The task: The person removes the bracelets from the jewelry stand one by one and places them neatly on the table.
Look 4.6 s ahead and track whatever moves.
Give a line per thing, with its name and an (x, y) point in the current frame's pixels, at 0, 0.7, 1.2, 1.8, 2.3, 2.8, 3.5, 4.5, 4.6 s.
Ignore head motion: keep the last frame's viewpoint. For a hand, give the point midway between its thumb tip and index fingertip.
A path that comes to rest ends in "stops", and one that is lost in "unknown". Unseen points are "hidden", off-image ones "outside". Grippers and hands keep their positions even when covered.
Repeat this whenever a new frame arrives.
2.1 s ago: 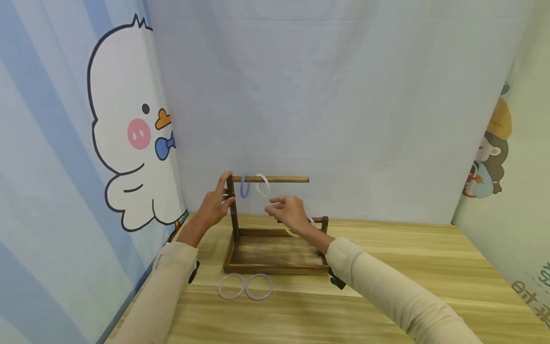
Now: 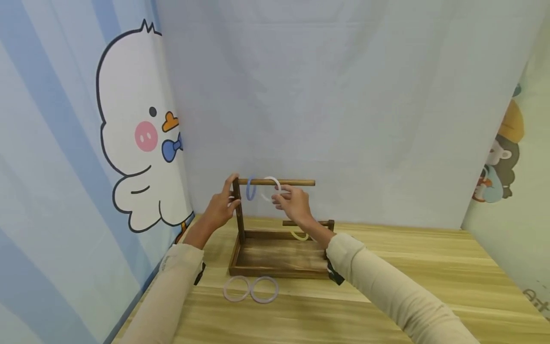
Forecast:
white bracelet: (271, 189) (277, 189) (284, 190) (291, 191) (298, 191) (304, 192) (309, 191) (316, 198) (315, 200)
right hand: (271, 190) (277, 190) (284, 190) (292, 191) (298, 191) (304, 191) (309, 190) (316, 198) (315, 199)

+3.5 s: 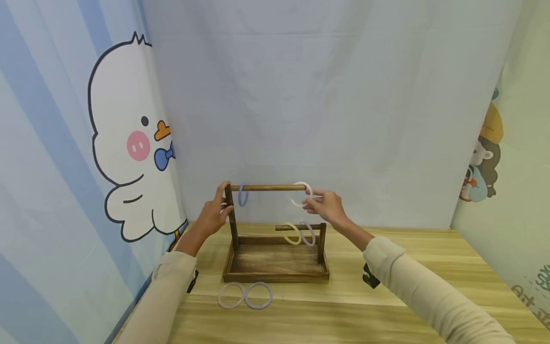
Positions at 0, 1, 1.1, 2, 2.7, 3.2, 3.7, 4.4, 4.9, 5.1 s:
white bracelet: (301, 195) (307, 202) (307, 204) (295, 211) (289, 232) (287, 245) (283, 259) (283, 276) (284, 283) (284, 286)
right hand: (301, 194) (307, 202) (307, 203) (298, 210) (292, 229) (291, 240) (289, 250) (288, 268) (288, 275) (288, 277)

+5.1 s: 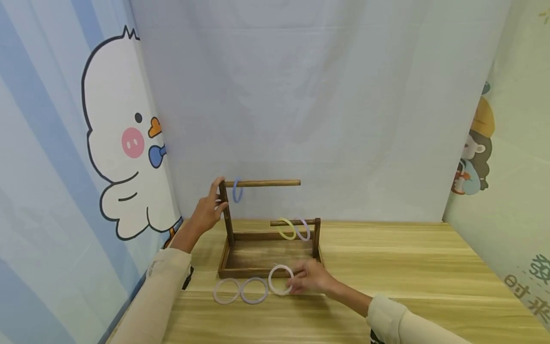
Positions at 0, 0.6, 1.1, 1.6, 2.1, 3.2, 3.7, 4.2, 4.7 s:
right hand: (285, 271) (285, 276) (285, 276) (286, 276) (287, 276) (281, 264) (275, 250) (267, 236) (262, 229)

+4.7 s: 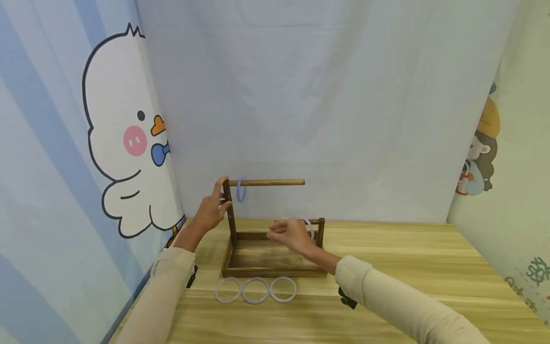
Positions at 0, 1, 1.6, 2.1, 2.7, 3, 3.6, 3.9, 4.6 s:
blue bracelet: (242, 191) (242, 191) (242, 191) (242, 191) (241, 190) (242, 189) (244, 191) (248, 190) (259, 191)
right hand: (266, 229) (253, 213) (249, 203) (240, 197) (234, 191) (237, 191) (246, 190) (249, 189) (260, 189)

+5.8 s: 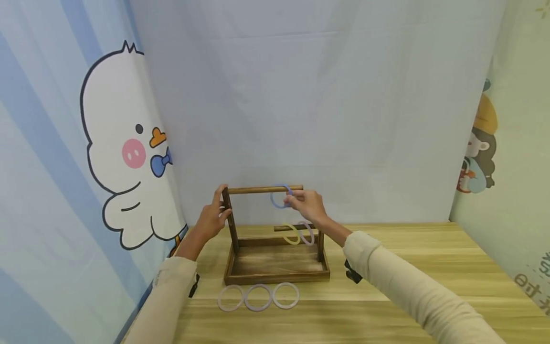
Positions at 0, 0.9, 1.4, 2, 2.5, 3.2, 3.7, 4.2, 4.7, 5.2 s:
blue bracelet: (281, 196) (293, 196) (305, 198) (306, 205) (308, 215) (309, 236) (311, 262) (314, 281) (315, 288) (314, 291)
right hand: (282, 195) (294, 194) (306, 196) (308, 203) (311, 210) (312, 231) (314, 253) (317, 271) (316, 278) (317, 278)

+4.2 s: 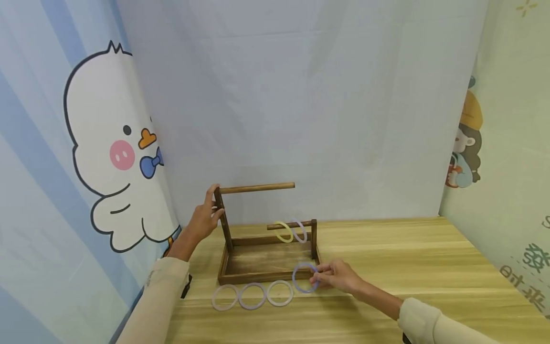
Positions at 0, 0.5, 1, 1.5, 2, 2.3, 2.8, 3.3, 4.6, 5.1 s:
blue bracelet: (306, 278) (307, 285) (306, 288) stops
right hand: (309, 269) (308, 276) (309, 275) (309, 274) (310, 273) (309, 272) (302, 261) (293, 249) (287, 233) (282, 233)

